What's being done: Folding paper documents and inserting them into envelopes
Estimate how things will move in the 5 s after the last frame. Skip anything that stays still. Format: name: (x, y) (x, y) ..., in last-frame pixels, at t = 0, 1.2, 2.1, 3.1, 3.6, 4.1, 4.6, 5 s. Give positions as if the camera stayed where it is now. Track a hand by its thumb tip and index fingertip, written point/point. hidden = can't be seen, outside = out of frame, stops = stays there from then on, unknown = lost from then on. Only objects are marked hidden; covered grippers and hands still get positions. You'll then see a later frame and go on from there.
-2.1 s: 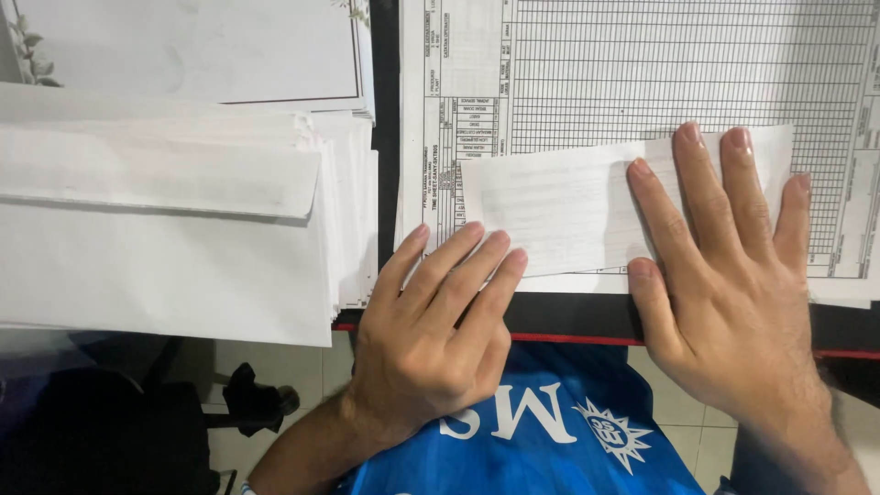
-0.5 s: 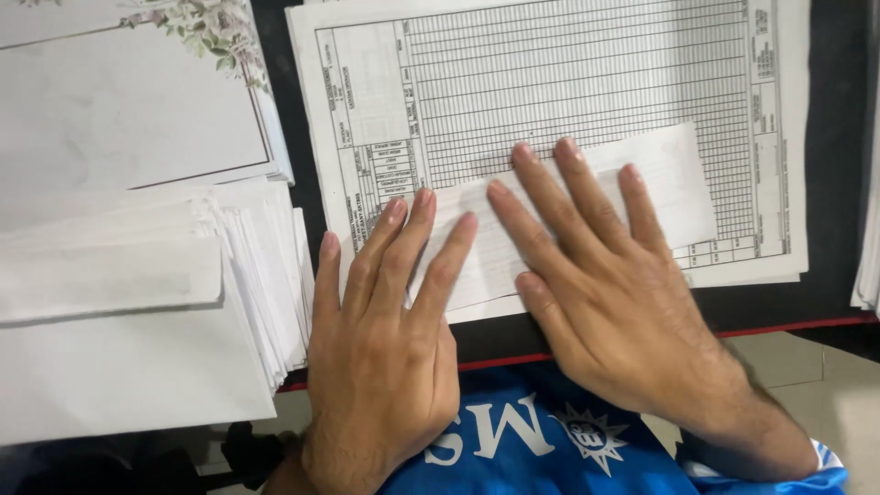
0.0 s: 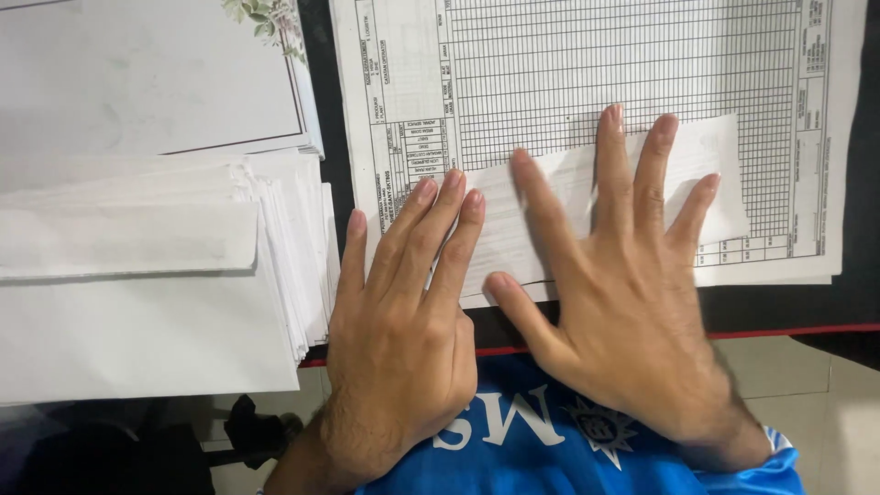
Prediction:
folded white paper: (584, 209) (617, 212) (601, 223) (589, 229) (597, 258) (481, 328) (481, 328) (603, 278)
white envelope: hidden hidden outside outside outside (658, 248) (588, 196) (641, 36)
left hand: (450, 301)/(478, 197) (435, 304)/(477, 200) (434, 313)/(500, 208) outside unknown
right hand: (486, 279)/(523, 143) (741, 214)/(741, 121) (694, 264)/(659, 213) (627, 313)/(652, 218) (635, 340)/(659, 267) (851, 284)/outside (832, 249)/outside (636, 344)/(642, 244)

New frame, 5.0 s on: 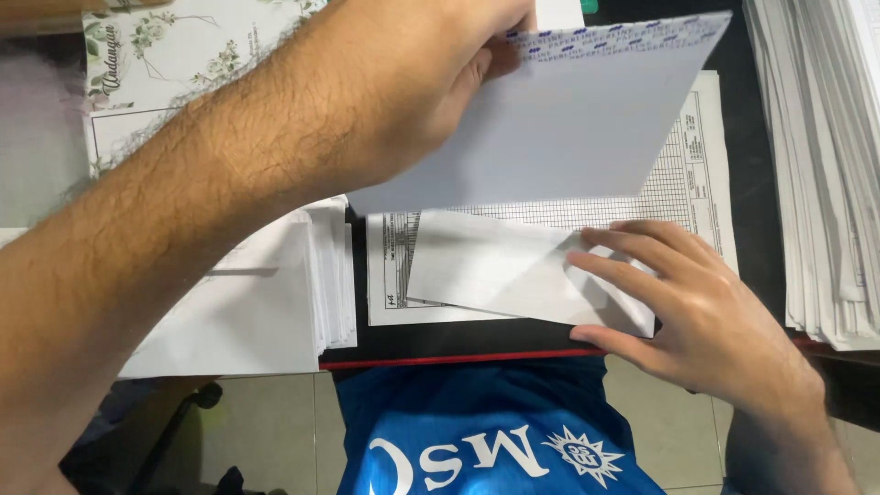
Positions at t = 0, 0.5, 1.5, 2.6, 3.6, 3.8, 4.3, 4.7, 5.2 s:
folded white paper: (533, 272) (540, 294) (714, 175) (673, 200) (600, 243) (597, 238) (698, 189) (602, 243) (660, 222)
white envelope: (529, 121) (520, 163) (516, 272) (497, 277) (474, 296) (472, 296) (489, 278) (504, 264) (485, 279)
left hand: (493, 53)/(497, 68) (519, 30)/(517, 41) (513, 338)/(560, 247) (512, 312)/(556, 252) (504, 295)/(537, 283) (502, 292)/(538, 282) (505, 289)/(558, 261) (553, 271)/(583, 255) (566, 278)/(552, 291)
right hand: (578, 342)/(572, 260) (606, 301)/(616, 278) (675, 240)/(737, 167) (733, 231)/(725, 172) (596, 292)/(643, 199) (613, 261)/(648, 222) (739, 238)/(733, 169) (586, 373)/(581, 275) (688, 256)/(669, 241)

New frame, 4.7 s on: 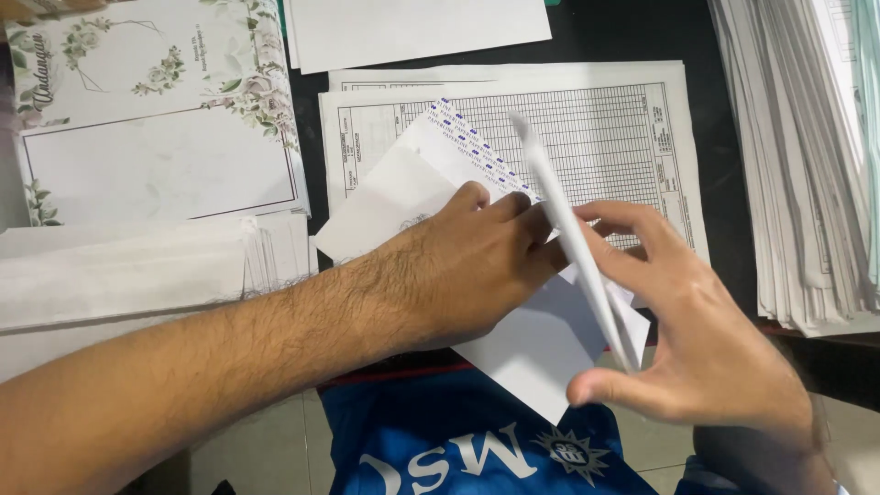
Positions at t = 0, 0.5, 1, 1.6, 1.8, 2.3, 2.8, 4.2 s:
folded white paper: (577, 247) (639, 219) (578, 217) (563, 210) (566, 213) (566, 215) (573, 221) (555, 194)
white envelope: (481, 268) (463, 286) (458, 289) (456, 277) (448, 269) (461, 273) (458, 261) (482, 248)
left hand: (531, 273)/(562, 255) (545, 281)/(531, 294) (559, 299)/(526, 303) (561, 277)/(536, 291) (556, 275)/(526, 290) (564, 283)/(535, 301) (566, 298)/(542, 300) (573, 302)/(578, 296)
right hand: (568, 380)/(560, 276) (666, 251)/(647, 235) (609, 250)/(602, 194) (592, 248)/(592, 222) (604, 256)/(598, 236) (602, 243)/(607, 239) (606, 244)/(609, 252) (584, 267)/(566, 256)

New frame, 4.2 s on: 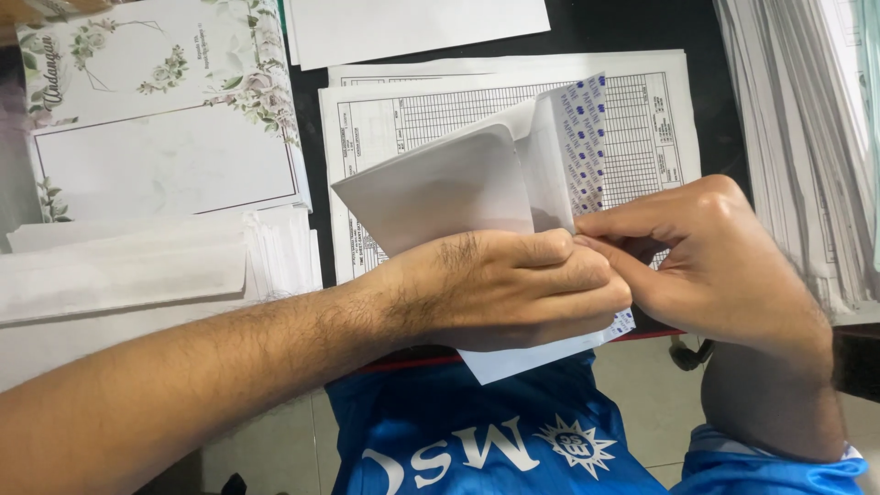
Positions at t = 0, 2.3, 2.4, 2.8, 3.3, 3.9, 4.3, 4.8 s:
white envelope: (474, 234) hidden hidden (151, 328) (96, 340) (105, 320) (100, 321) (116, 318)
left hand: (563, 285)/(570, 279) (90, 432)/outside (93, 429)/outside (101, 395)/outside (78, 418)/outside (62, 438)/outside outside (50, 390)/(25, 305)

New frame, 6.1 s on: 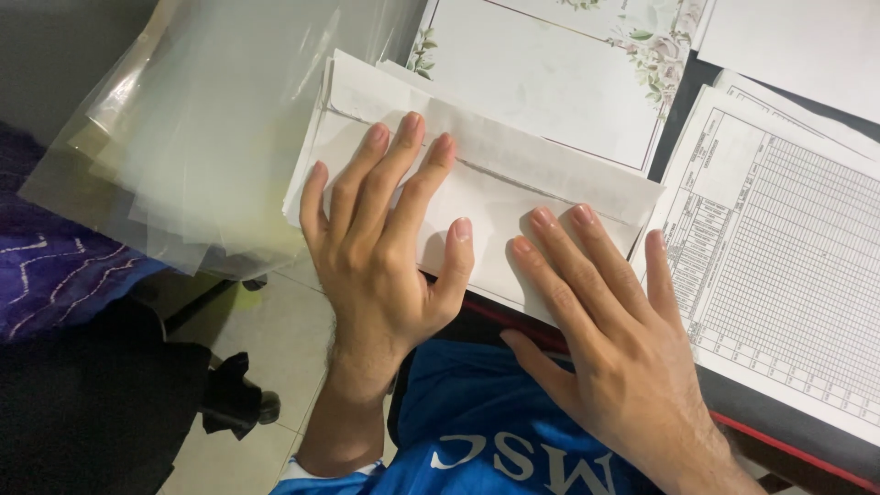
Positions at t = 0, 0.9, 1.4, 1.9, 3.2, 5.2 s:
printed grid form sheet: (797, 258) (797, 258) (797, 258) (797, 258) (879, 300) outside
left hand: (464, 219)/(452, 145) (467, 263)/(472, 223) (504, 303)/(499, 247) (523, 287)/(502, 258) (758, 358)/(787, 354) (768, 384)/(781, 347)
right hand: (509, 334)/(520, 241) (538, 337)/(545, 270) (529, 326)/(546, 272) (600, 357)/(620, 309) outside unknown

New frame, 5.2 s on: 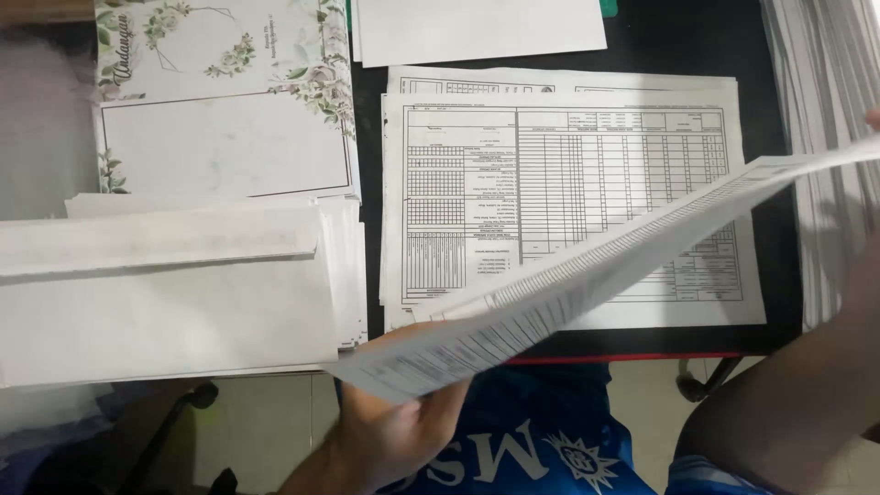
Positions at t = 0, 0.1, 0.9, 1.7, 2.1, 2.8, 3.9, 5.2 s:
printed grid form sheet: (605, 261) (579, 226) (581, 255) (533, 262) (548, 286) (576, 307) (550, 351) (542, 359)
left hand: (478, 359)/(475, 323) (459, 349)/(446, 319) (469, 321)/(414, 222) (507, 310)/(418, 201) (496, 315)/(466, 215) (497, 309)/(470, 233) (502, 325)/(503, 254) (496, 322)/(509, 263)

